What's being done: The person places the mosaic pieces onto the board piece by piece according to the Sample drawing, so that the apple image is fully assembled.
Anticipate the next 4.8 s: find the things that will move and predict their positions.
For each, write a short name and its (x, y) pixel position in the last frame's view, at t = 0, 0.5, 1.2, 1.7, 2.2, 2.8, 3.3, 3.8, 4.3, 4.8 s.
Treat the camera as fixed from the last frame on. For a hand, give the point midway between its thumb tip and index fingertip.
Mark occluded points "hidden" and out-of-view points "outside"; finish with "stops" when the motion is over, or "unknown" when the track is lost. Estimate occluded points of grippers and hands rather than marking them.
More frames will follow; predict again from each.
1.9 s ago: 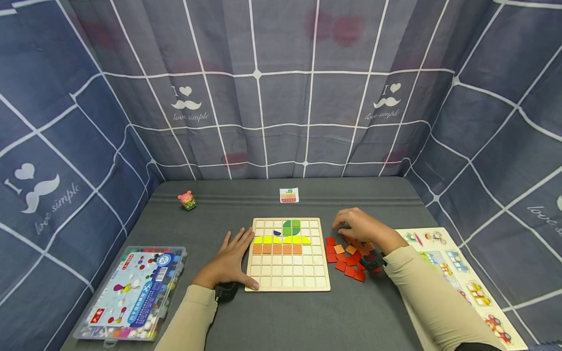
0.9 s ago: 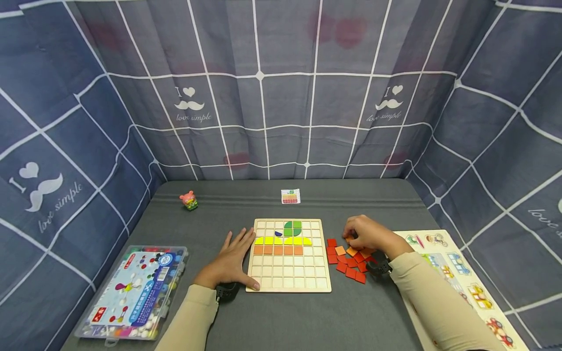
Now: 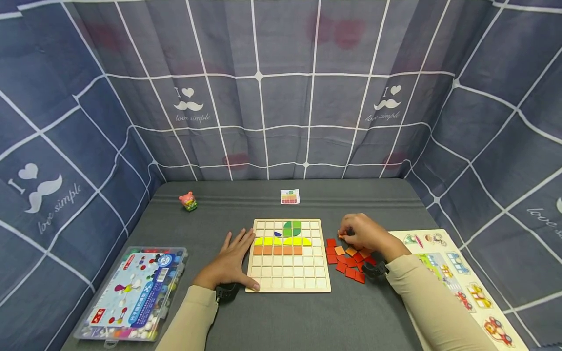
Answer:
orange square tile: (342, 236) (319, 241) (303, 250) stops
orange square tile: hidden hidden (363, 238) (363, 238) (363, 238) (363, 239) (362, 239) (355, 237) (320, 240) (283, 251)
right hand: (341, 238) (317, 243) (301, 253) (305, 256) (313, 244) (351, 238) (362, 242) (353, 239) (319, 242) (280, 254)

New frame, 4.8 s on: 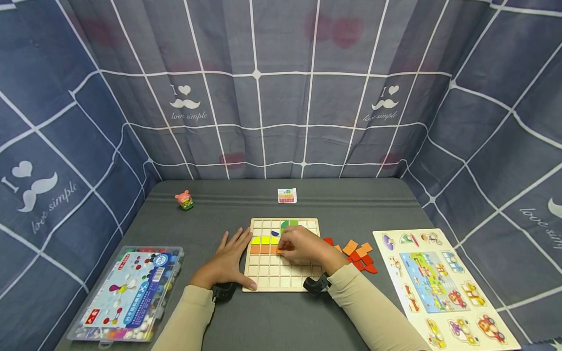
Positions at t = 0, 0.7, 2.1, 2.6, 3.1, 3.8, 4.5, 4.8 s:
orange square tile: (280, 251) (255, 260) stops
orange square tile: (337, 248) (337, 248) (337, 248) (337, 248) (336, 250) (333, 245) (300, 251) (281, 257)
right hand: (278, 253) (251, 263) (305, 234) (335, 249) (337, 255) (331, 249) (300, 254) (281, 260)

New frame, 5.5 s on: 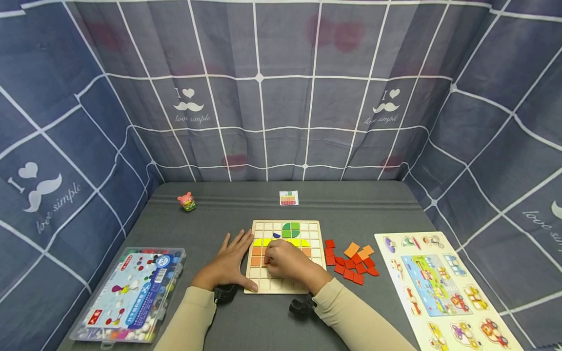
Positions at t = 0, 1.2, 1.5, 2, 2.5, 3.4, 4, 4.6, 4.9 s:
orange square tile: (354, 247) (354, 247) (354, 247) (353, 247) (352, 245) (315, 243) (282, 259) (276, 261) (276, 261)
right hand: (265, 266) (325, 241) (347, 245) (352, 249) (351, 248) (313, 246) (280, 263) (273, 268) (279, 262)

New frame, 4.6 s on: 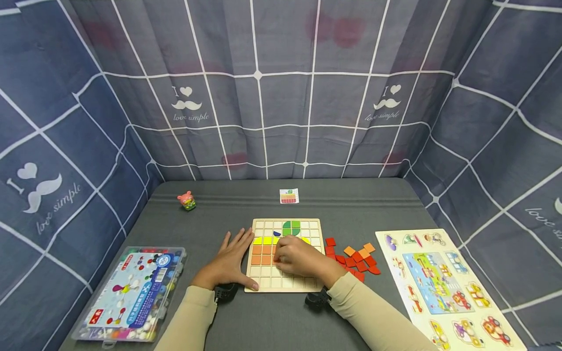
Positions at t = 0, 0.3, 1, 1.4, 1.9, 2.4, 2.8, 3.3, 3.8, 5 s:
orange square tile: (350, 251) (350, 251) (350, 251) (349, 252) (346, 252) (321, 253) (294, 259) (287, 260) stops
right hand: (273, 267) (280, 261) (342, 251) (346, 255) (344, 254) (318, 257) (291, 264) (282, 267) (286, 261) (361, 255)

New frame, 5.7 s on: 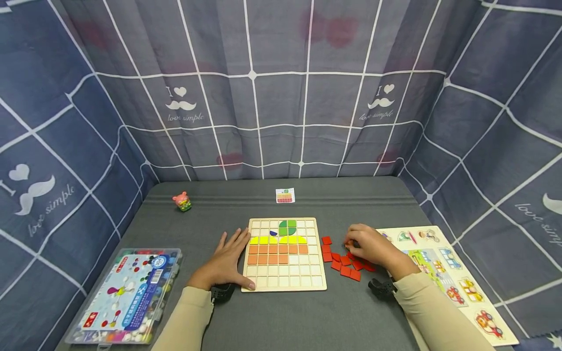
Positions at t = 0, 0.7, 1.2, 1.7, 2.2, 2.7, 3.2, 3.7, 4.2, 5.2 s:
orange square tile: (350, 245) (301, 256) (292, 257) stops
orange square tile: (365, 245) (365, 245) (365, 245) (365, 245) (365, 245) (365, 245) (365, 245) (362, 244) (338, 244) (304, 257)
right hand: (345, 248) (297, 260) (288, 261) (297, 251) (332, 234) (360, 239) (363, 247) (361, 246) (337, 246) (301, 261)

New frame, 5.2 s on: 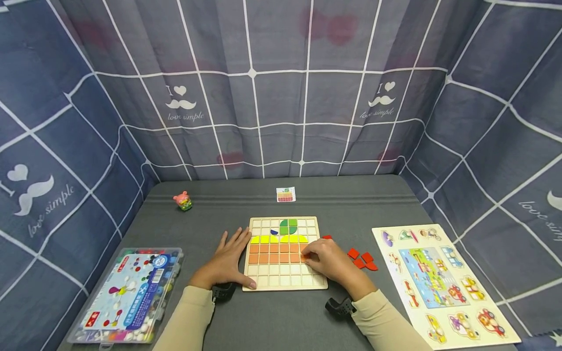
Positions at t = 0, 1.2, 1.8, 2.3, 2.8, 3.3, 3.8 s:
red square tile: (328, 237) (327, 239) (326, 240) (302, 244) (255, 268) stops
right hand: (302, 260) (327, 243) (326, 242) (299, 247) (252, 272) (247, 276) (255, 268)

